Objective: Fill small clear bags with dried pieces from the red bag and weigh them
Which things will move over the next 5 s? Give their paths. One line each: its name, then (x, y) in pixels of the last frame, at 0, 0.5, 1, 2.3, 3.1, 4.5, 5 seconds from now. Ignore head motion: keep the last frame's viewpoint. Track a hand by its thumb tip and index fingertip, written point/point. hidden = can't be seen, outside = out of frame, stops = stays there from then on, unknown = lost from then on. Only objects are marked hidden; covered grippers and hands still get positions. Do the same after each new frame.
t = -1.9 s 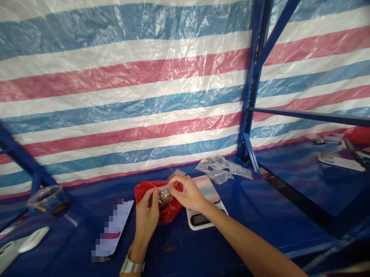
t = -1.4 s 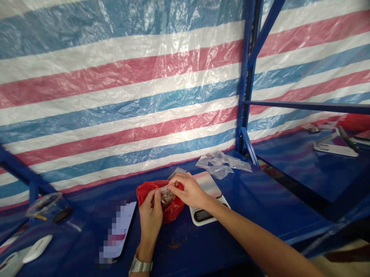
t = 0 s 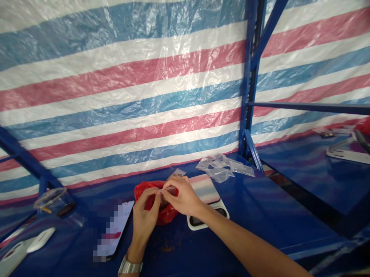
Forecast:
small clear zip bag of dried pieces: (165, 196) (165, 196) (184, 162) (184, 173) stops
small clear zip bag: hidden hidden hidden (158, 195) (142, 200) (155, 199) (143, 203)
tiny clear plastic scoop cup: hidden hidden (163, 194) hidden hidden (159, 192) (157, 188)
left hand: (160, 193)/(160, 193) (159, 194)/(159, 195) (153, 193)/(156, 192) (165, 197)/(159, 181) (147, 194)/(146, 189) (159, 200)/(153, 191) (151, 198)/(144, 193)
right hand: (163, 191)/(163, 193) (161, 193)/(162, 194) (188, 159)/(187, 158) (162, 193)/(157, 189) unknown

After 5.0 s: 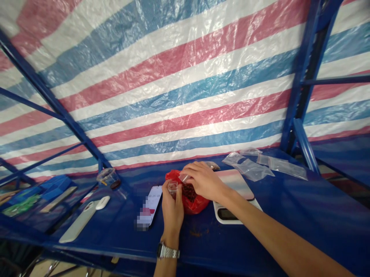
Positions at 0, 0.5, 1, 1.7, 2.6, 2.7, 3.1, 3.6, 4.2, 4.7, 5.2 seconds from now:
small clear zip bag: (172, 189) (169, 190) (165, 193) (171, 191) (176, 189) (173, 192) (178, 192) (172, 193) (172, 195) (173, 193) (178, 192)
tiny clear plastic scoop cup: (184, 177) (188, 183) (189, 185) (190, 190) (184, 174) (190, 176) (191, 184) (190, 186) (191, 195) (186, 182) (177, 183)
left hand: (179, 185)/(172, 180) (174, 183)/(171, 182) (168, 184)/(165, 186) (177, 185)/(172, 182) (182, 186)/(176, 182) (180, 187)/(174, 184) (181, 193)/(175, 190) (176, 193)/(171, 190) (174, 193)/(169, 190) (178, 187)/(172, 188) (185, 189)/(176, 184)
right hand: (189, 179)/(180, 177) (196, 190)/(190, 187) (196, 191)/(191, 186) (192, 193)/(187, 191) (190, 176)/(180, 171) (193, 178)/(186, 175) (195, 186)/(191, 182) (193, 190)/(189, 189) (194, 198)/(186, 201) (189, 185)/(180, 182) (187, 186)/(170, 187)

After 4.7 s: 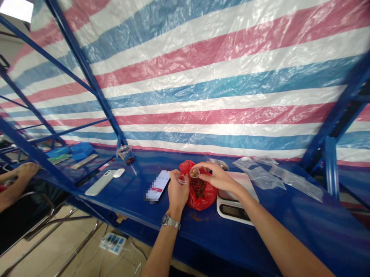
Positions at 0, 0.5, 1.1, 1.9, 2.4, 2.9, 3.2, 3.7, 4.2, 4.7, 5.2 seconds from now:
small clear zip bag: (182, 179) (186, 180) (177, 181) (188, 212) (192, 200) (200, 196) (205, 194) (198, 191) (193, 193) (196, 198) (238, 189)
tiny clear plastic scoop cup: (195, 172) (187, 172) (200, 183) (200, 186) (197, 188) (205, 187) (208, 188) (210, 177) (206, 180) (203, 184) (200, 186)
left hand: (187, 175)/(181, 175) (193, 179)/(185, 172) (181, 177)/(175, 176) (192, 199)/(186, 202) (195, 196)/(191, 191) unknown
right hand: (198, 176)/(190, 171) (196, 177)/(180, 173) (205, 185)/(196, 184) (203, 183)/(196, 180) (198, 184)/(192, 181) (204, 186)/(199, 181) (205, 186)/(198, 181) (210, 178)/(206, 170) (197, 193)/(195, 186) (205, 186)/(203, 187) (235, 170)/(231, 173)

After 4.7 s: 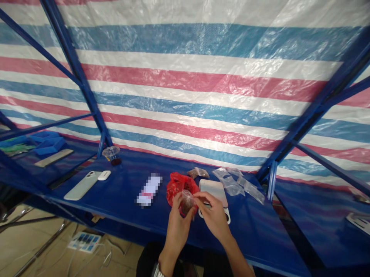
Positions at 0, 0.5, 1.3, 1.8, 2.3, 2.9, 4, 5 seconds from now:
small clear zip bag: (186, 205) (215, 196) (214, 193) (214, 193) (210, 192) (210, 193) (170, 197) (161, 200)
left hand: (191, 206)/(183, 192) (184, 214)/(187, 202) (181, 203)/(179, 192) (170, 195)/(169, 184) (170, 196)/(171, 187) (170, 198)/(173, 190) (172, 196)/(172, 194) (167, 194)/(161, 192)
right hand: (195, 197)/(193, 197) (215, 182)/(212, 184) (236, 182)/(232, 180) (233, 183)/(228, 182) (209, 188)/(207, 184) (207, 187)/(206, 190) (185, 195)/(179, 192) (187, 192)/(179, 188)

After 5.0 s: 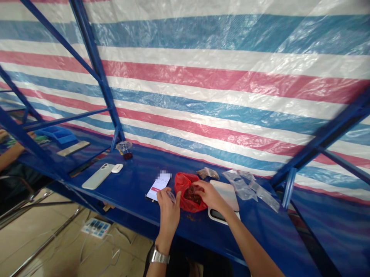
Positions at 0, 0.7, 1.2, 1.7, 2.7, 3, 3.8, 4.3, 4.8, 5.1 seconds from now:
small clear zip bag: (171, 197) (190, 194) (191, 194) (197, 197) (221, 195) (221, 195) (221, 195) (224, 193) (199, 209) (183, 205)
left hand: (178, 192)/(172, 190) (192, 196)/(191, 185) (194, 195)/(192, 185) (199, 202)/(195, 186) (180, 197)/(174, 185) (178, 197)/(174, 186) (178, 196)/(174, 186) (175, 195)/(172, 187) (204, 212)/(199, 200) (187, 206)/(183, 205)
right hand: (197, 191)/(190, 187) (204, 189)/(197, 183) (202, 189)/(190, 185) (202, 203)/(199, 193) (252, 182)/(247, 180) (245, 183)/(240, 181) (237, 184)/(232, 182) (232, 186)/(230, 187) (211, 203)/(206, 204) (197, 189)/(193, 188)

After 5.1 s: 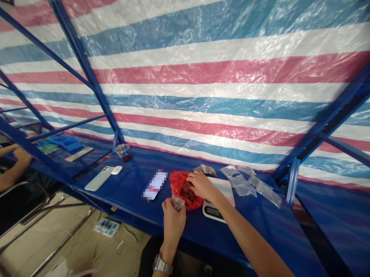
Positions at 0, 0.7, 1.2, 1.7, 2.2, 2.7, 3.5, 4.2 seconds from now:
left hand: (180, 204)/(177, 203) (178, 200)/(175, 197) (186, 196)/(183, 191) (184, 195)/(181, 196) (180, 201)/(177, 201) (186, 197)/(183, 200) (185, 197)/(182, 198) (183, 200)/(175, 193)
right hand: (191, 188)/(187, 186) (195, 190)/(188, 193) (188, 191)/(182, 192) (194, 184)/(187, 184) (192, 194)/(186, 195) (193, 186)/(187, 187) (190, 188)/(185, 187) (185, 202)/(186, 204)

